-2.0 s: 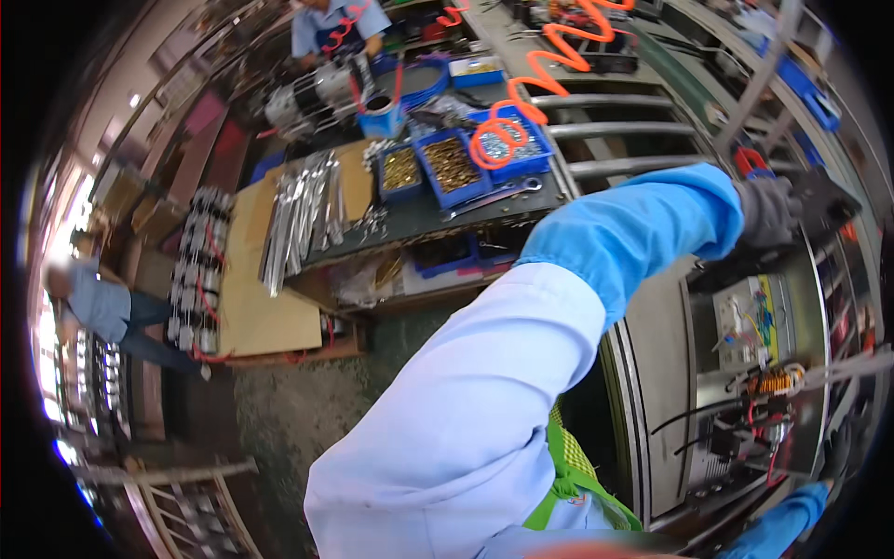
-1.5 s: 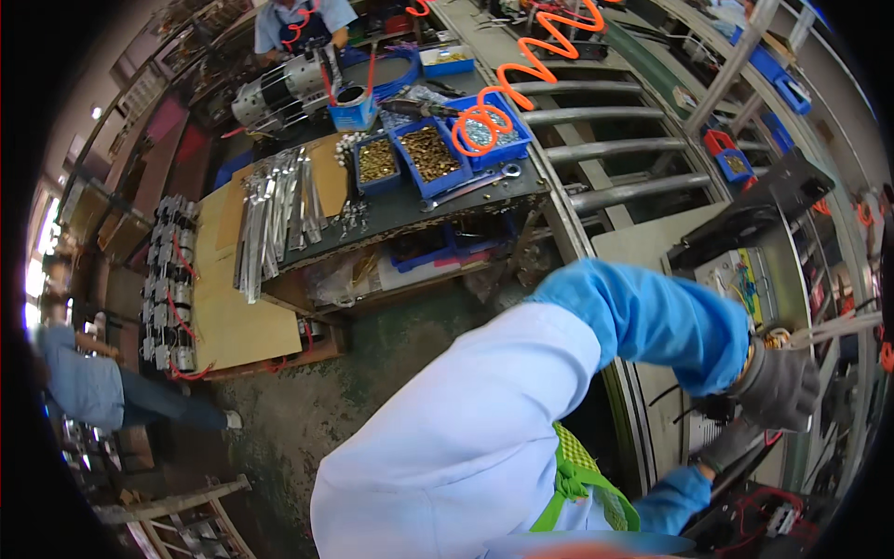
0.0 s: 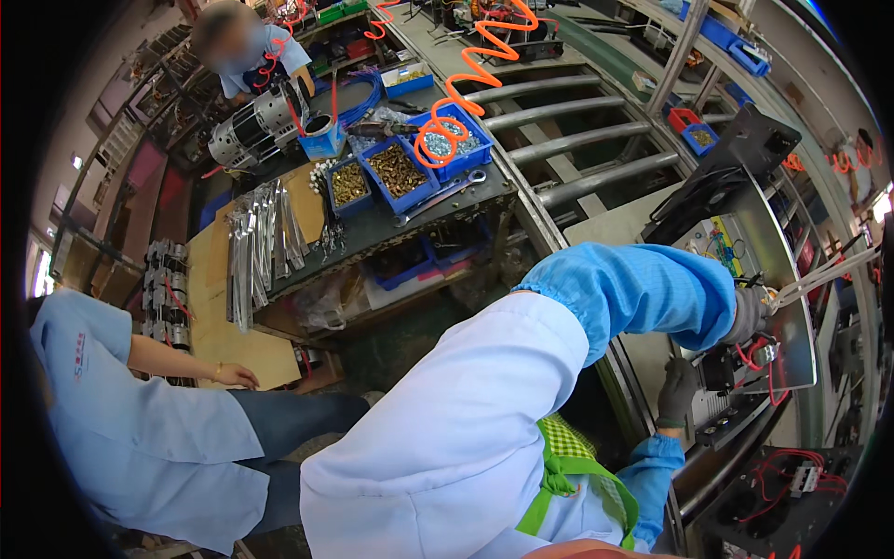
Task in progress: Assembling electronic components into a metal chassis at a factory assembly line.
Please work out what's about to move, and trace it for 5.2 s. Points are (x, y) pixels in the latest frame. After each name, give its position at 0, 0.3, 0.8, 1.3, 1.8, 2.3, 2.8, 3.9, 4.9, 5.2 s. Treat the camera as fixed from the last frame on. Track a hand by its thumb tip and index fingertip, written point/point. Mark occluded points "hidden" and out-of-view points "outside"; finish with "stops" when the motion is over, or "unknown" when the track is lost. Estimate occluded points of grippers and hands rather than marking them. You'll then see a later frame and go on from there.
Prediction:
open metal chassis with components: (740, 286) (738, 281) (737, 275) (744, 289) (744, 289) (744, 289) (744, 289) (736, 297) (718, 261) (714, 258)
thick looped red cable: (761, 358) (761, 358) (761, 358) (761, 358) (761, 358) (777, 371) (765, 366) (758, 358) (759, 316) (746, 305)
left hand: (746, 326)/(757, 323) (740, 328)/(742, 323) (731, 332)/(729, 320) (712, 366)/(717, 339) (730, 352)/(734, 341) (743, 367)/(773, 358) (737, 362)/(757, 365) (750, 349)/(771, 355) (735, 328)/(757, 323) (527, 208)/(538, 172)
right hand: (677, 363)/(672, 362) (657, 341)/(660, 347) (729, 351)/(747, 338) (715, 356)/(724, 353) (735, 364)/(734, 359) (784, 393)/(804, 393) (738, 399)/(744, 399) (735, 379)/(738, 374) (721, 369)/(742, 355) (721, 380)/(732, 363)

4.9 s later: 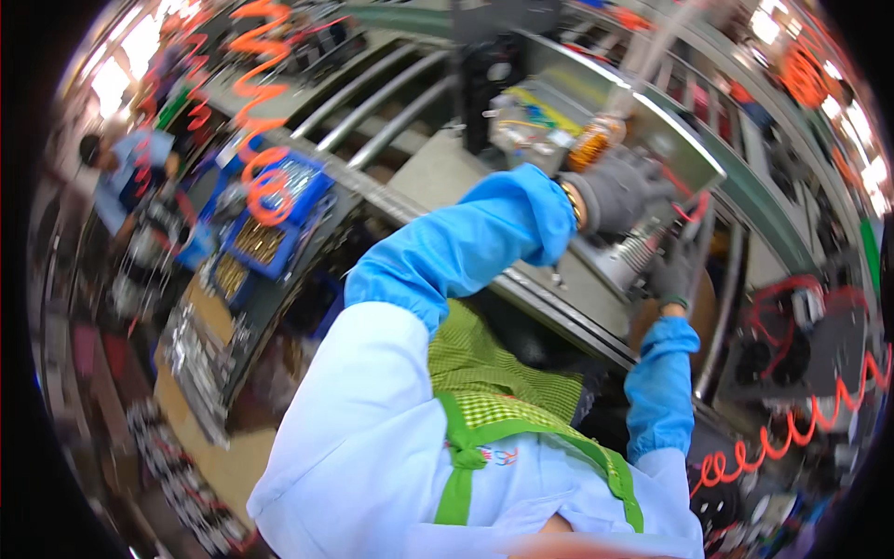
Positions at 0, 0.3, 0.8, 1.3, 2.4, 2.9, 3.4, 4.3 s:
long red-handled tool: (175, 218) (175, 218) (175, 218) (152, 240) (624, 295) (624, 297) (629, 303) (462, 290)
thick looped red cable: (673, 184) (655, 183) stops
left hand: (648, 210)/(671, 194) (353, 215)/(341, 178) (177, 233)/(172, 242) (163, 233)/(160, 239) (622, 294)/(625, 294) (622, 292)/(627, 298) (626, 303)/(630, 305) (459, 315)/(472, 297)
right hand: (664, 252)/(679, 229) (673, 260)/(676, 239) (686, 265)/(690, 247) (712, 272)/(718, 265) (661, 244)/(681, 247) (665, 246)/(680, 249) (666, 248)/(679, 250) (676, 244)/(680, 242)

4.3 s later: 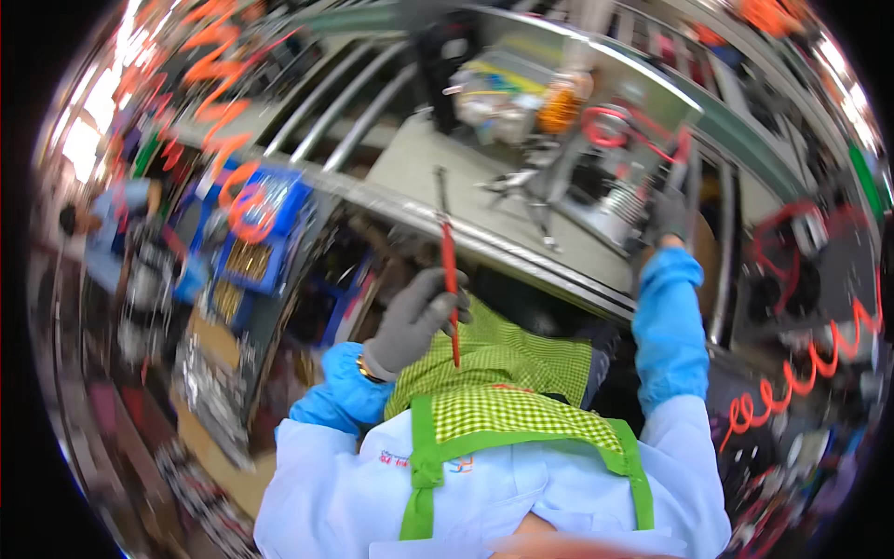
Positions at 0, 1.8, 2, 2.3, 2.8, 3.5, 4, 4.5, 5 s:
long red-handled tool: (448, 268) (179, 238) stops
thin black wire with white connector: hidden hidden hidden hidden hidden (222, 324) (198, 322) (395, 217) (578, 198)
left hand: (452, 295)/(462, 275) (277, 177)/(278, 170) (280, 200)/(288, 201) (296, 179)/(296, 172) (178, 274)/(181, 271) (204, 315)/(206, 320) (169, 327)/(173, 322) (344, 213)/(367, 193) (622, 241)/(620, 246)
right hand: (664, 193)/(668, 191) (279, 253)/(272, 249) (269, 276)/(260, 270) (335, 291)/(327, 281) (386, 305)/(382, 303) (403, 314)/(401, 310) (401, 321)/(399, 317) (421, 249)/(419, 260) (628, 274)/(615, 263)

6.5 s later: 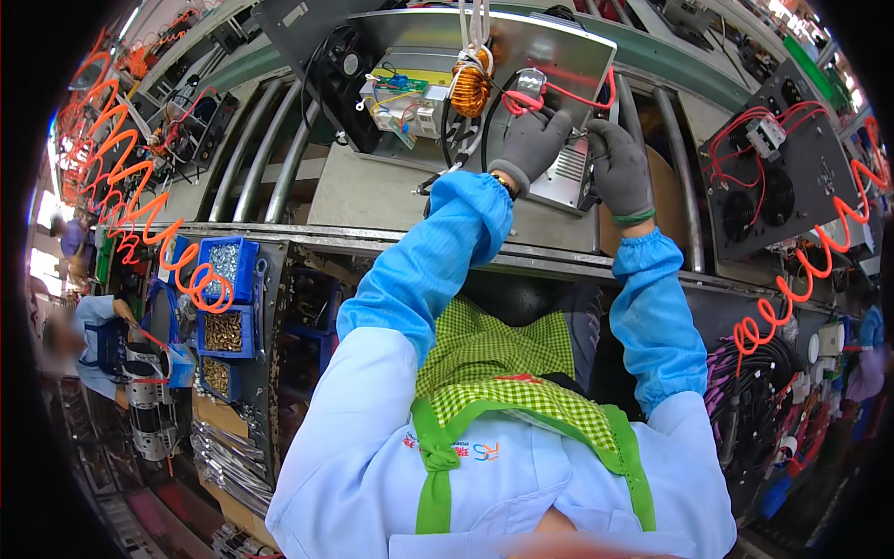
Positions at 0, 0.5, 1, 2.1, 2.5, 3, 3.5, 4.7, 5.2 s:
thin black wire with white connector: (503, 92) (509, 90) (533, 94) (556, 61) (572, 73) (549, 117) (552, 102) stops
left hand: (569, 113)/(562, 131) (564, 138)/(558, 152) (570, 120)/(558, 136) (569, 105)/(547, 111) (567, 116)/(546, 120) (542, 180)/(534, 175) (548, 141)/(546, 135) (558, 128)/(562, 129) (559, 127)/(562, 129)
right hand: (594, 135)/(593, 125) (578, 156)/(577, 148) (585, 140)/(575, 138) (573, 122)/(556, 129) (561, 133)/(548, 132) (565, 130)/(554, 134) (572, 129)/(557, 131) stops

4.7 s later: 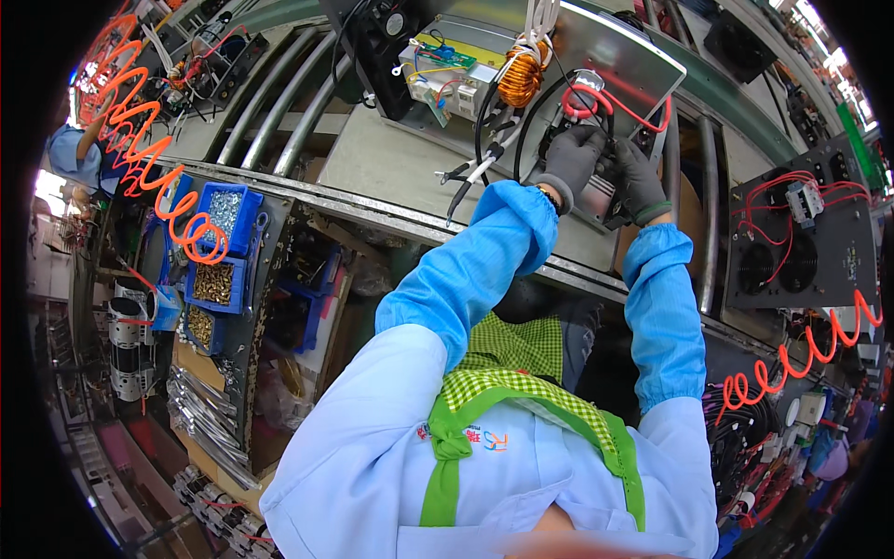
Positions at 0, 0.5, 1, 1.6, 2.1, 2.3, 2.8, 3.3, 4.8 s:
thin black wire with white connector: (605, 108) (604, 106) (607, 109) (607, 107) hidden hidden hidden (706, 197) (706, 197)
pneumatic screwdriver on orange coiled hose: hidden hidden hidden hidden hidden (725, 484) (705, 446) (750, 490) (749, 267)
left hand: (601, 136)/(604, 138) (602, 136)/(605, 138) (599, 127)/(605, 120) (600, 139)/(604, 125) (614, 172)/(619, 165) (612, 165)/(615, 160) (633, 165)/(634, 161) (664, 330)/(676, 312) (641, 149)/(642, 141)
right hand: (617, 142)/(602, 139) (616, 141)/(604, 137) (622, 140)/(611, 134) (618, 140)/(605, 135) (629, 192)/(635, 169) (668, 327)/(681, 301) (686, 457)/(702, 450) (735, 490)/(758, 479) (737, 299)/(759, 283)

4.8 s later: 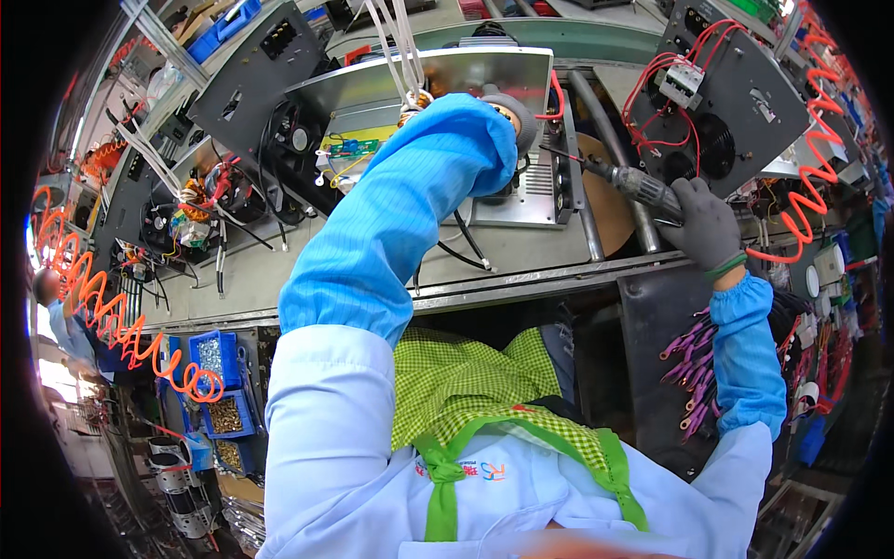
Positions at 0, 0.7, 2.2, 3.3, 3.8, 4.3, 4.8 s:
pneumatic screwdriver on orange coiled hose: (645, 189) (639, 181) (725, 328) (779, 395) (737, 379) stops
curved black cable: hidden hidden hidden hidden hidden (761, 383) (656, 250)
left hand: (500, 145)/(501, 137) (506, 153)/(511, 149) (499, 132)/(505, 124) (657, 372)/(678, 360) (660, 370)/(681, 358) (714, 388)/(749, 345) (592, 288)/(599, 263)
right hand: (667, 224)/(680, 195) (670, 212)/(675, 180) (740, 348)/(751, 315) (769, 368)/(786, 358) (796, 467)/(799, 461) (778, 406)/(777, 394) (726, 341)/(726, 325)

